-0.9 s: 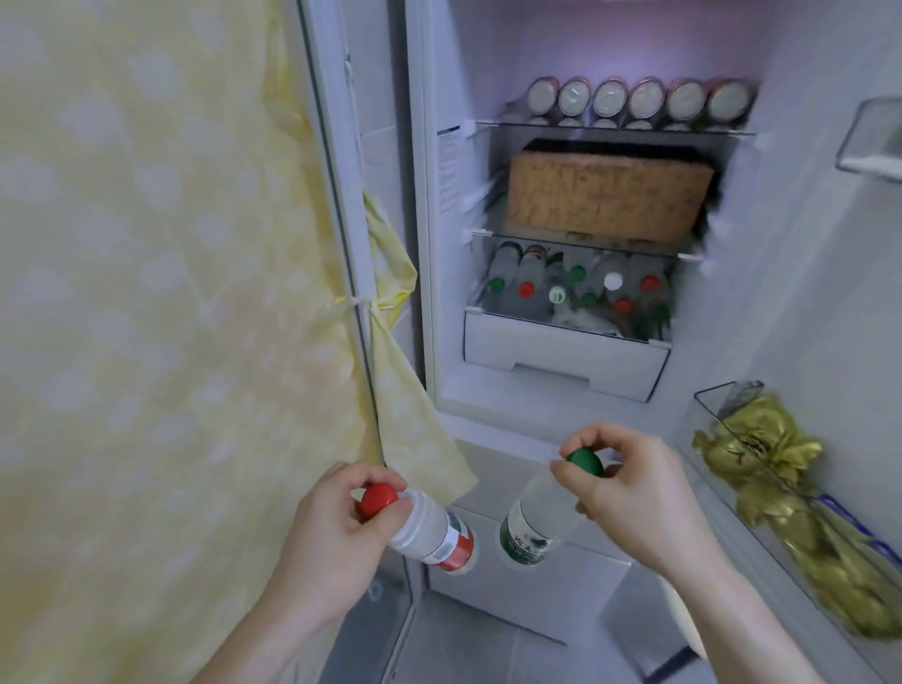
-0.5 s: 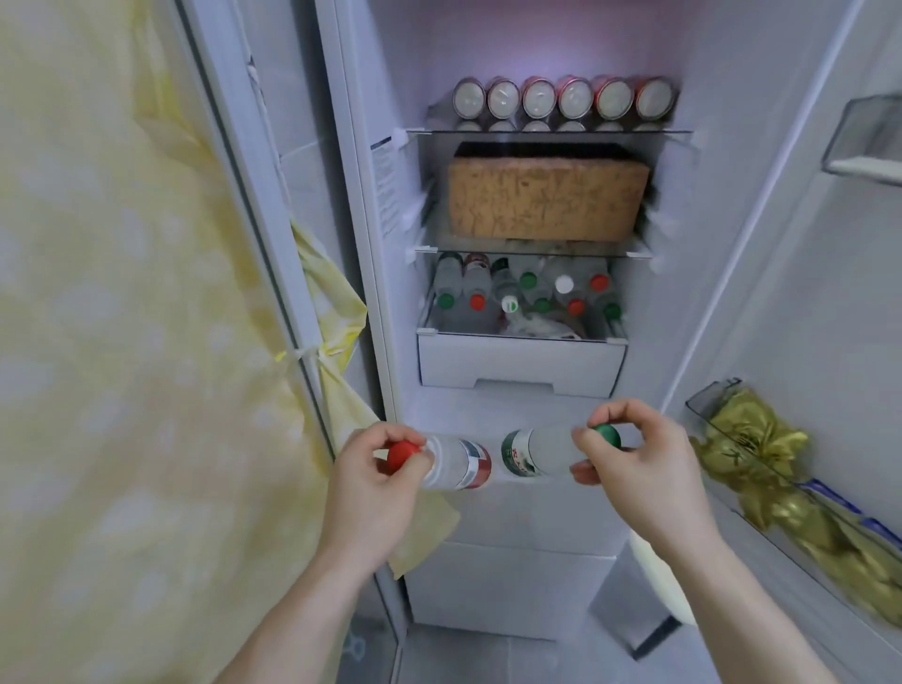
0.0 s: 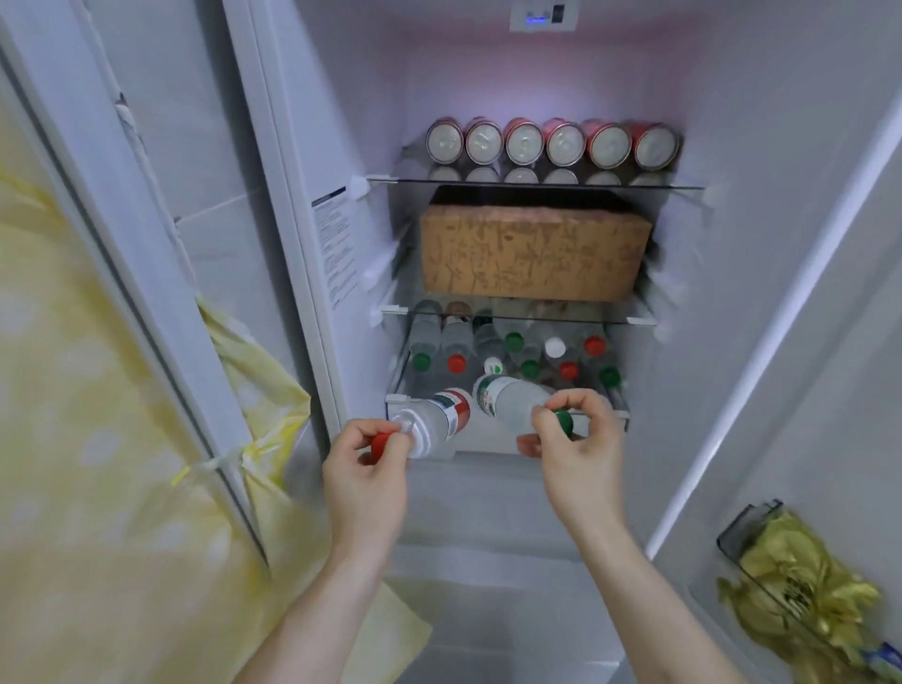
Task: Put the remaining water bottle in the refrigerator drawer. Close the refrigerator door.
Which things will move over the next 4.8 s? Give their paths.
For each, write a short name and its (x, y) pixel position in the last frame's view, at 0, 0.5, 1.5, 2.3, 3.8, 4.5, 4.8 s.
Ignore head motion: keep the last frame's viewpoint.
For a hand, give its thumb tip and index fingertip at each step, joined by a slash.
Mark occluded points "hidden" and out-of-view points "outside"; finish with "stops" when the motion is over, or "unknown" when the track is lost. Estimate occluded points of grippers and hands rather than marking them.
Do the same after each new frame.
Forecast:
red-capped water bottle: (427, 423) (433, 354) (431, 323) (440, 322) stops
green-capped water bottle: (517, 403) (490, 345) (472, 317) (475, 326) stops
left hand: (402, 436)/(400, 430) (427, 383)/(426, 377) (433, 335)/(430, 332) (443, 344)/(442, 326) (442, 547)/(433, 485) outside/(500, 617) outside/(542, 676)
right hand: (543, 412)/(549, 411) (500, 378)/(501, 370) (465, 356)/(456, 334) (482, 374)/(475, 345) (537, 539)/(549, 470) outside outside

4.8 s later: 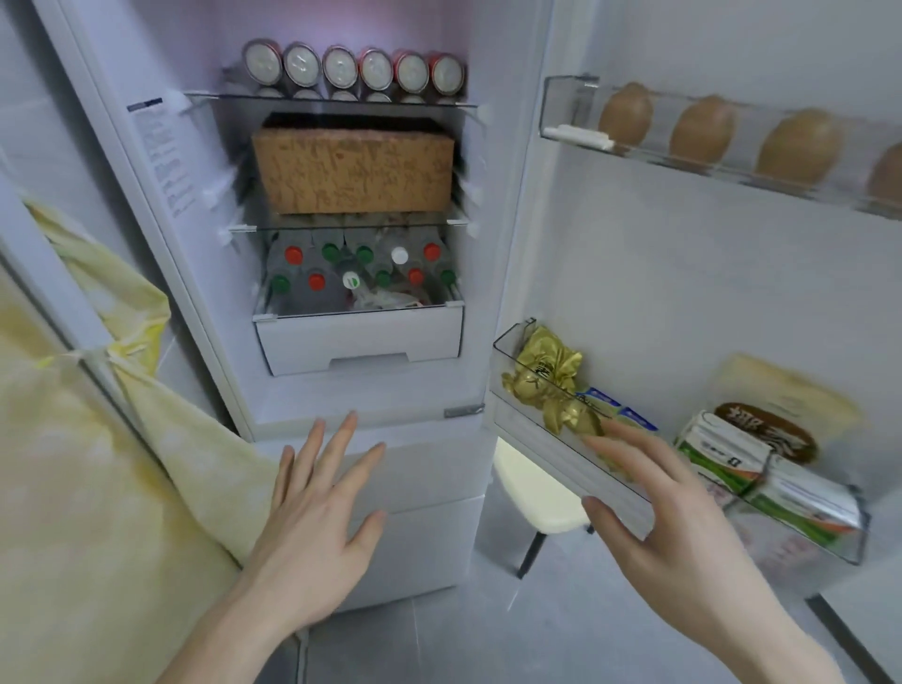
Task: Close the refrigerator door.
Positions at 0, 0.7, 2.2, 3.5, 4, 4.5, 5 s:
white refrigerator door: (705, 282) (740, 283) (501, 288) (381, 191) (403, 182) stops
left hand: (377, 500)/(382, 434) outside/(471, 607) outside/(404, 665) (120, 362)/(97, 348) (183, 344)/(162, 277) (230, 357)/(190, 281) (238, 378)/(195, 284)
right hand: (586, 505)/(580, 439) (760, 608)/(737, 531) (686, 581)/(708, 468) (405, 305)/(410, 205) (402, 299)/(407, 209) (393, 305)/(405, 213) (374, 305)/(406, 215)

